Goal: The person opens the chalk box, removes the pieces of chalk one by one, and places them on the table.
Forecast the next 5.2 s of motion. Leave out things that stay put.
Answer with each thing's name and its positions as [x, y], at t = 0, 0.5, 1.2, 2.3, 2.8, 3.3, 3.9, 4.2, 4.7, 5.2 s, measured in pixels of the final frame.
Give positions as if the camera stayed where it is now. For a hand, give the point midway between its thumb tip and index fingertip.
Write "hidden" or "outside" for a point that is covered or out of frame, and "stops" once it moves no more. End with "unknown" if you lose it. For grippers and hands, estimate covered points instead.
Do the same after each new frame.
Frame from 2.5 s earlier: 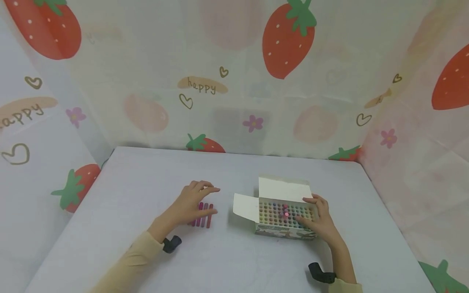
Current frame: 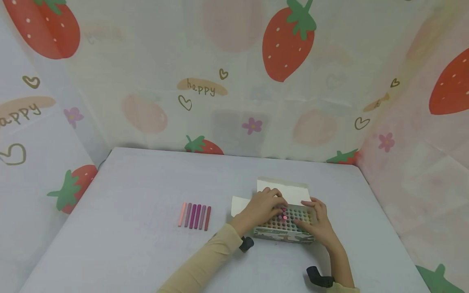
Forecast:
magenta chalk stick: [283, 211] [284, 209] [283, 204] [254, 203] [234, 206] [213, 201] [189, 206] [181, 208] [175, 215] [175, 215]
left hand: [279, 205] [279, 204] [280, 195] [250, 194] [231, 196] [210, 192] [190, 194] [183, 195] [179, 200] [179, 198]

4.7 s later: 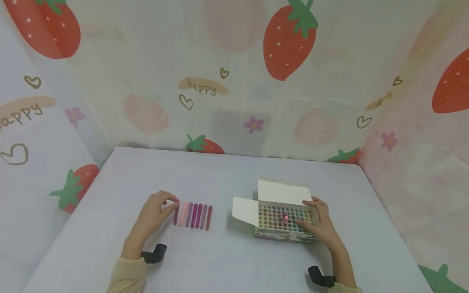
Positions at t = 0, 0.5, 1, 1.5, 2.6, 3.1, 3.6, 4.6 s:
left hand: [180, 199] [180, 197] [182, 197] [183, 197] [182, 195] [199, 192] [228, 198] [271, 210]

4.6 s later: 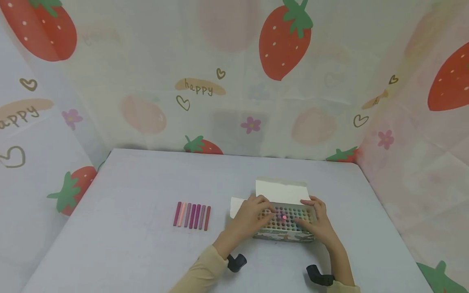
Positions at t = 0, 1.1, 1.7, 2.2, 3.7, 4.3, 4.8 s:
purple chalk stick: hidden hidden [284, 212] [285, 208] [250, 202] [229, 201] [207, 200]
left hand: [269, 209] [278, 207] [279, 207] [281, 200] [246, 196] [224, 194] [203, 192]

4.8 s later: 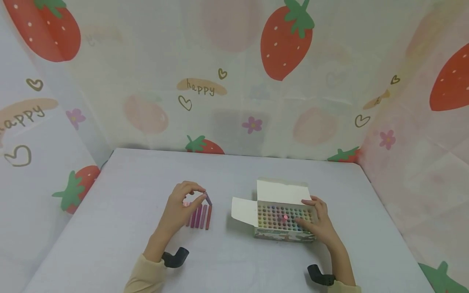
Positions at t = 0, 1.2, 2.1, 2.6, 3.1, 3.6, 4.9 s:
purple chalk stick: [208, 199] [178, 203] [169, 213] [172, 212] [173, 212] [174, 212] hidden
left hand: [205, 191] [176, 193] [172, 199] [175, 196] [177, 196] [177, 196] [205, 186]

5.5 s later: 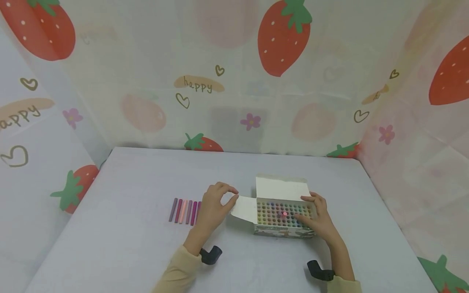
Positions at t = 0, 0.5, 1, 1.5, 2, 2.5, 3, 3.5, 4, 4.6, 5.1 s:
bright pink chalk stick: [285, 215] [285, 215] [285, 215] [285, 215] [284, 214] [286, 213] [284, 207] [272, 202] [254, 201] [225, 199] [201, 201]
left hand: [235, 192] [260, 204] [276, 208] [277, 210] [278, 209] [279, 206] [278, 200] [266, 194] [249, 193] [223, 192] [200, 193]

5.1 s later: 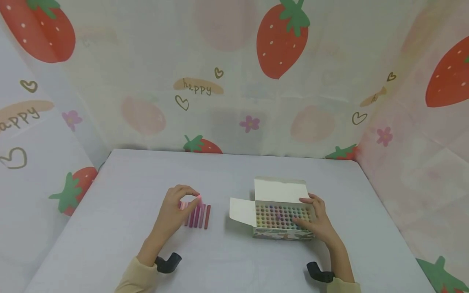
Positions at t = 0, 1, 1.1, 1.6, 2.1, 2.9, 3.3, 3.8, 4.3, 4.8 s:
bright pink chalk stick: [200, 203] [166, 209] stops
left hand: [199, 195] [168, 196] [167, 195] [169, 195] [172, 194] [171, 194] [174, 188] [191, 184] [211, 190] [239, 200]

